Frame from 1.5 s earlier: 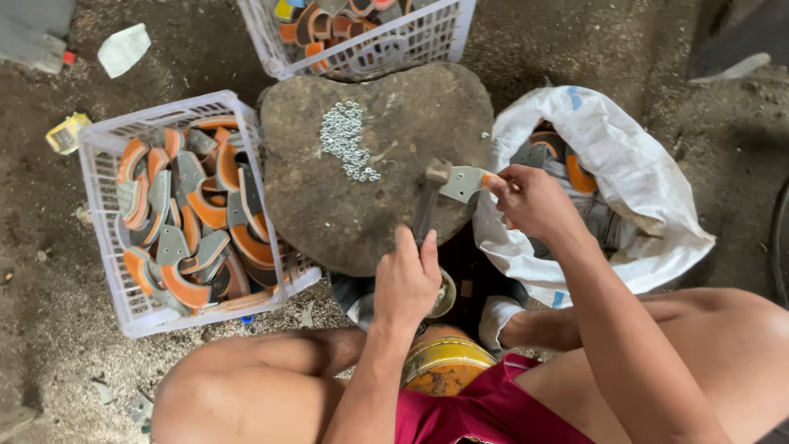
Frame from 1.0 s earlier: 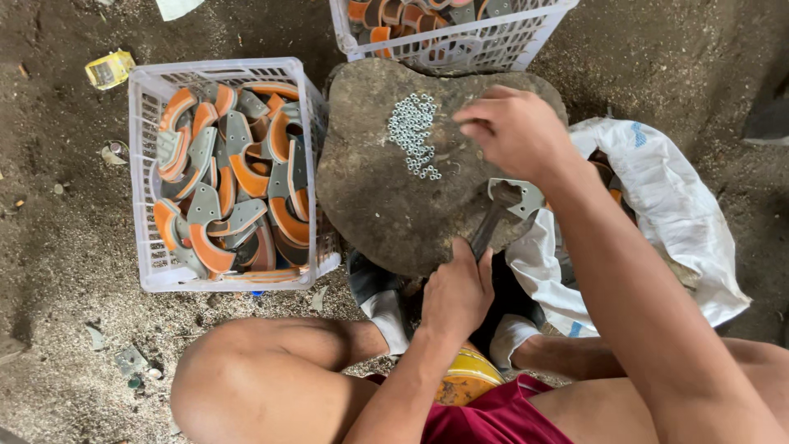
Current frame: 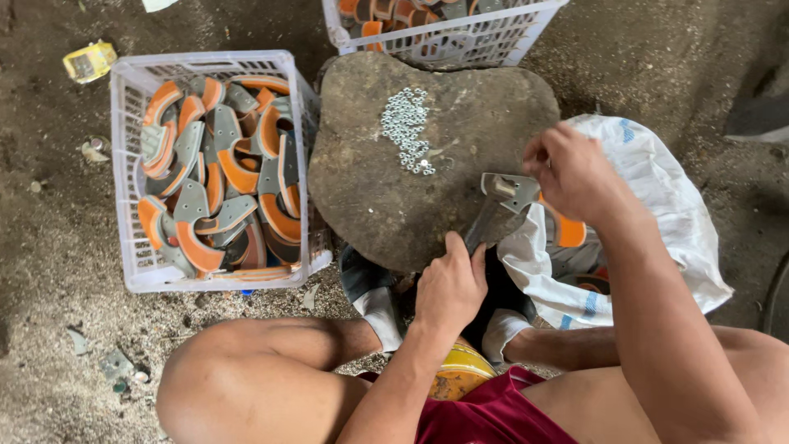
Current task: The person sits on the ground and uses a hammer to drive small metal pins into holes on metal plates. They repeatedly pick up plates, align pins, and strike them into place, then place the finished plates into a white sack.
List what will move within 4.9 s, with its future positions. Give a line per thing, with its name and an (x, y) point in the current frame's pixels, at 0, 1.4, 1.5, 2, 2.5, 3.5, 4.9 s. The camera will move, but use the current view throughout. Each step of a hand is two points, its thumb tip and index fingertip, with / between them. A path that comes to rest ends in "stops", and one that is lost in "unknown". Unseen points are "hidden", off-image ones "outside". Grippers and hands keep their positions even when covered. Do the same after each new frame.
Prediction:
metal hammer: (486, 215) (479, 215) (481, 212) (533, 271) (528, 248) (490, 222) (490, 222)
gray and orange curved metal plate: (538, 197) (546, 194) (544, 193) (550, 193) (553, 191) (500, 193) (500, 193)
left hand: (483, 245)/(458, 249) (482, 244)/(456, 247) (483, 243)/(457, 247) (534, 302)/(511, 280) (524, 284)/(502, 266) (486, 254)/(464, 260) (485, 253)/(465, 262)
right hand: (534, 168)/(532, 159) (546, 190)/(554, 177) (543, 192)/(542, 197) (542, 199)/(542, 190) (543, 195)/(540, 191) (436, 141)/(428, 131) (502, 180)/(482, 171)

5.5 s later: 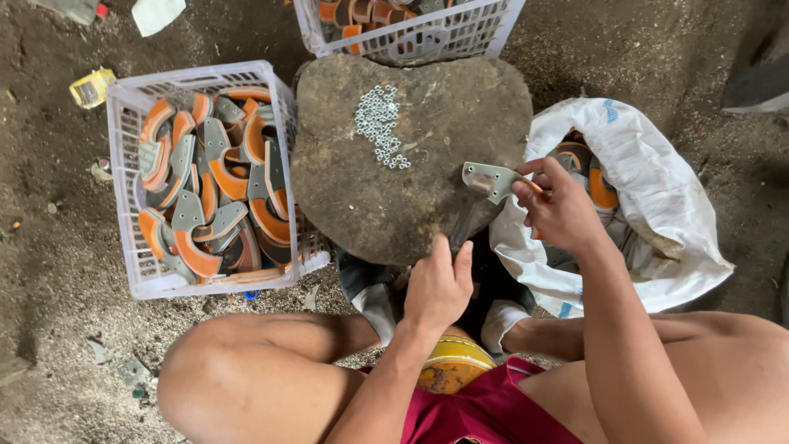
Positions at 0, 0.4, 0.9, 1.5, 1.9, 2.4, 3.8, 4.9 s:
metal hammer: (467, 212) (445, 217) (461, 225) (467, 197) (470, 211) (432, 204) (426, 207) (444, 215)
gray and orange curved metal plate: (508, 183) (523, 183) (524, 183) (515, 182) (511, 184) (515, 122) (390, 11) (390, 11)
gray and orange curved metal plate: hidden hidden hidden hidden hidden hidden (538, 212) (494, 198)
left hand: (470, 244)/(452, 246) (462, 251)/(455, 239) (476, 260)/(467, 255) (471, 218)/(452, 218) (480, 237)/(471, 226) (442, 234)/(432, 245) (443, 236)/(432, 242) (445, 245)/(429, 222)
right hand: (515, 185)/(520, 175) (516, 187)/(524, 169) (517, 187)/(525, 171) (517, 189)/(524, 172) (518, 187)/(527, 172) (539, 110)/(537, 105) (537, 208)/(540, 208) (505, 213)/(513, 191)

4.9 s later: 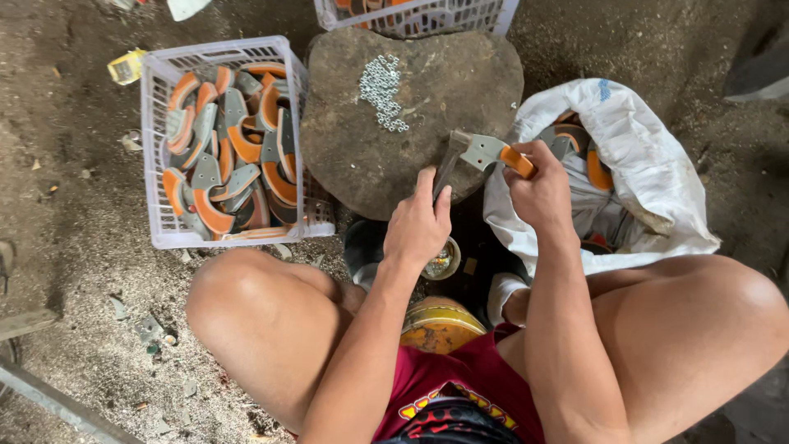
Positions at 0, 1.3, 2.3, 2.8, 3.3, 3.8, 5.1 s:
metal hammer: (448, 164) (455, 164) (457, 165) (457, 164) (457, 161) (483, 156) (454, 162)
gray and orange curved metal plate: (497, 153) (490, 137) (490, 144) (490, 143) (497, 150) (499, 147) (499, 143)
left hand: (447, 190)/(434, 172) (448, 191)/(432, 189) (453, 192)/(433, 182) (454, 192)/(433, 180) (455, 189)/(436, 176) (478, 178)/(462, 165) (452, 187)/(435, 184)
right hand: (507, 170)/(516, 149) (429, 69)/(428, 67) (498, 145)/(494, 134) (500, 148)/(491, 133) (511, 148)/(512, 160) (513, 149)/(514, 156) (509, 117)/(516, 109)

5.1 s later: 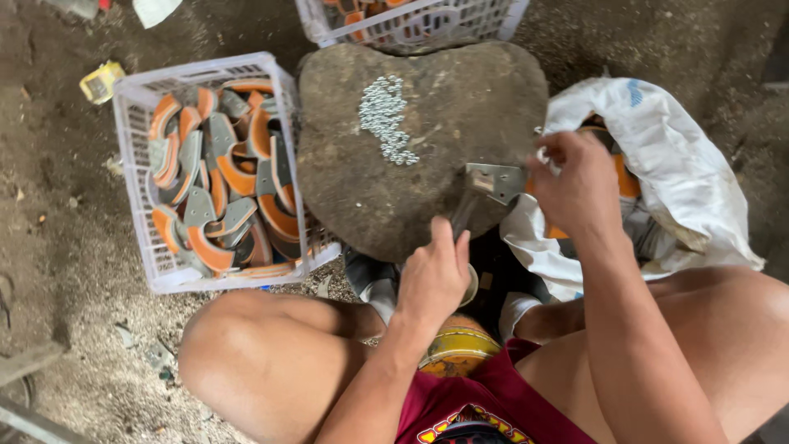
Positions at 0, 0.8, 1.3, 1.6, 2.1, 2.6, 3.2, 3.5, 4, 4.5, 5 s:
metal hammer: (467, 206) (467, 204) (463, 203) (465, 202) (488, 212) (510, 215) (489, 214) (485, 218) stops
gray and orange curved metal plate: (515, 183) (515, 183) (503, 181) (508, 182) (521, 181) (529, 180) (526, 177) (526, 179) (442, 171) stops
left hand: (467, 235)/(447, 229) (463, 233)/(445, 234) (465, 235)/(442, 225) (466, 233)/(443, 226) (484, 249)/(469, 241) (498, 256)/(481, 244) (484, 255)/(467, 244) (482, 249)/(460, 241) (480, 249)/(458, 253) (477, 249)/(459, 254) (476, 253)/(456, 247)
right hand: (526, 157)/(533, 145) (452, 119)/(453, 111) (509, 205)/(501, 187) (512, 202)/(512, 181) (526, 187)/(526, 189) (534, 188)/(526, 184) (524, 183)/(524, 188) (525, 185)/(526, 190) (423, 120)/(417, 109) (405, 111)/(403, 102) (490, 172)/(483, 160)

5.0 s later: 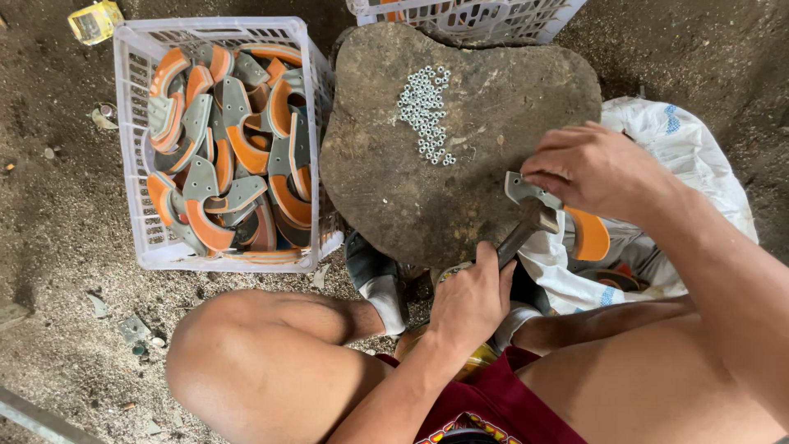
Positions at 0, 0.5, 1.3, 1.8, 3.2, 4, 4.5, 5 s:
metal hammer: (519, 234) (517, 233) (516, 229) (546, 214) (496, 193) (479, 217) (475, 214) (476, 210)
gray and orange curved metal plate: (557, 207) (557, 207) (575, 205) (623, 215) (624, 213) (691, 88) hidden hidden
gray and orange curved metal plate: hidden hidden hidden hidden hidden hidden (604, 161) (588, 164)
left hand: (508, 266)/(485, 256) (510, 264)/(483, 253) (508, 259)/(483, 256) (527, 270)/(513, 248) (496, 232)/(474, 231) (483, 246)/(458, 239) (477, 245)/(457, 248) (479, 241)/(459, 243)
right hand: (535, 183)/(528, 169) (529, 192)/(521, 178) (574, 194)/(586, 201) (569, 199)/(577, 206) (573, 197)/(574, 208) (677, 73)/(644, 93) (646, 142)/(635, 145) (581, 167)/(581, 169)

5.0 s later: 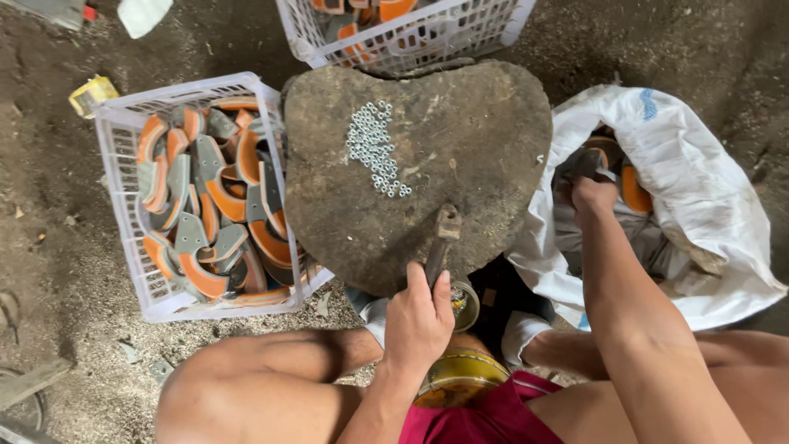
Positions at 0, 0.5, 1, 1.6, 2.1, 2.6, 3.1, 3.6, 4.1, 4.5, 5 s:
metal hammer: (441, 243) (441, 243) (442, 251) (456, 245) (463, 247) (462, 247) (464, 250) (464, 242) stops
gray and orange curved metal plate: (582, 164) (664, 200) (488, 227) (518, 224) (514, 232) (514, 232) (514, 232) (514, 232) (514, 232) (514, 232) (522, 221)
left hand: (446, 275)/(430, 277) (446, 275)/(427, 279) (446, 284)/(428, 280) (456, 277)/(436, 273) (462, 279)/(439, 272) (458, 279)/(438, 280) (462, 279)/(438, 272) (463, 276)/(439, 269) (462, 276)/(440, 270) (463, 275)/(441, 272) (465, 276)/(440, 265)
right hand: (574, 170)/(576, 170) (700, 171)/(685, 161) (478, 213)/(475, 198) (535, 241)/(539, 214) (537, 207)/(539, 195) (404, 205)/(401, 191) (507, 211)/(506, 193) (509, 226)/(507, 212) (509, 230)/(497, 213) (509, 231)/(497, 212) (538, 233)/(530, 229)

